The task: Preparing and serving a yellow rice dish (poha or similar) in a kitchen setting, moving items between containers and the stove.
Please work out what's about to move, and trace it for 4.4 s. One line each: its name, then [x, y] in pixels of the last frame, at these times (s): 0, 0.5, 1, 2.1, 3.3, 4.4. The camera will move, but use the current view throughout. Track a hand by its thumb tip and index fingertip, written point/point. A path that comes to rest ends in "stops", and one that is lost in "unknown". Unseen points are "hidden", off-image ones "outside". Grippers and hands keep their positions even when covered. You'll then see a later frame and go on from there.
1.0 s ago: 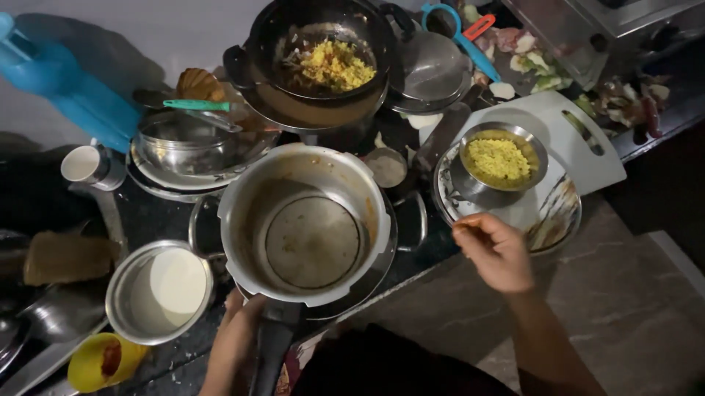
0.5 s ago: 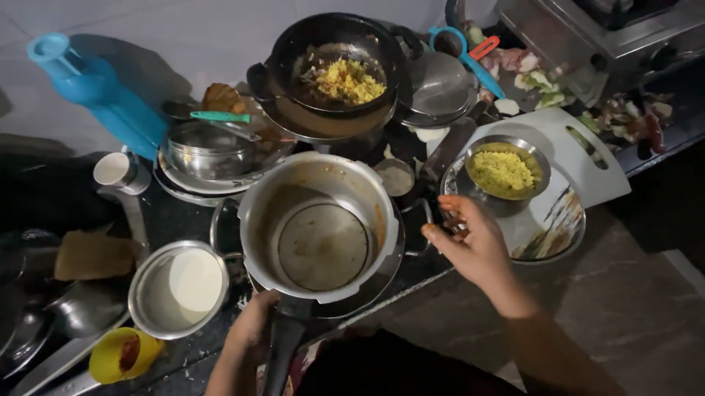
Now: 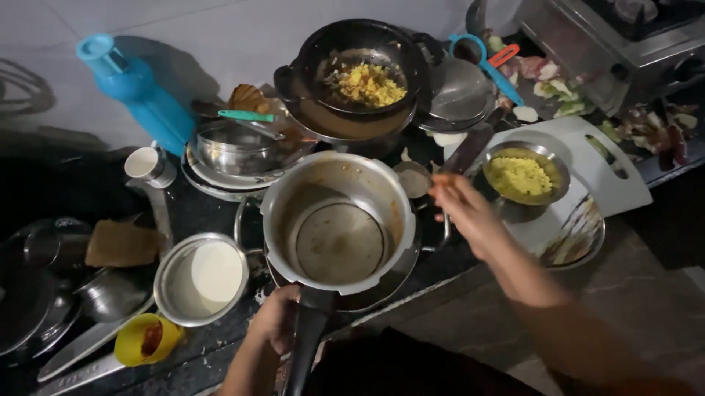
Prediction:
black wok with yellow rice: [359, 69] [359, 69] [359, 69] [359, 69] [332, 74] [277, 33]
open aluminium pressure cooker: [338, 223] [338, 223] [338, 223] [326, 228] [315, 217] [315, 217]
left hand: [303, 296]/[315, 299] [294, 284]/[305, 279] [291, 283]/[308, 277] [275, 284]/[288, 276] [251, 264]/[240, 258] [234, 103]/[187, 77]
right hand: [439, 191]/[434, 182] [447, 156]/[446, 141] [400, 95]/[416, 93] [428, 210]/[420, 218] [352, 136]/[353, 119] [333, 98]/[330, 79]

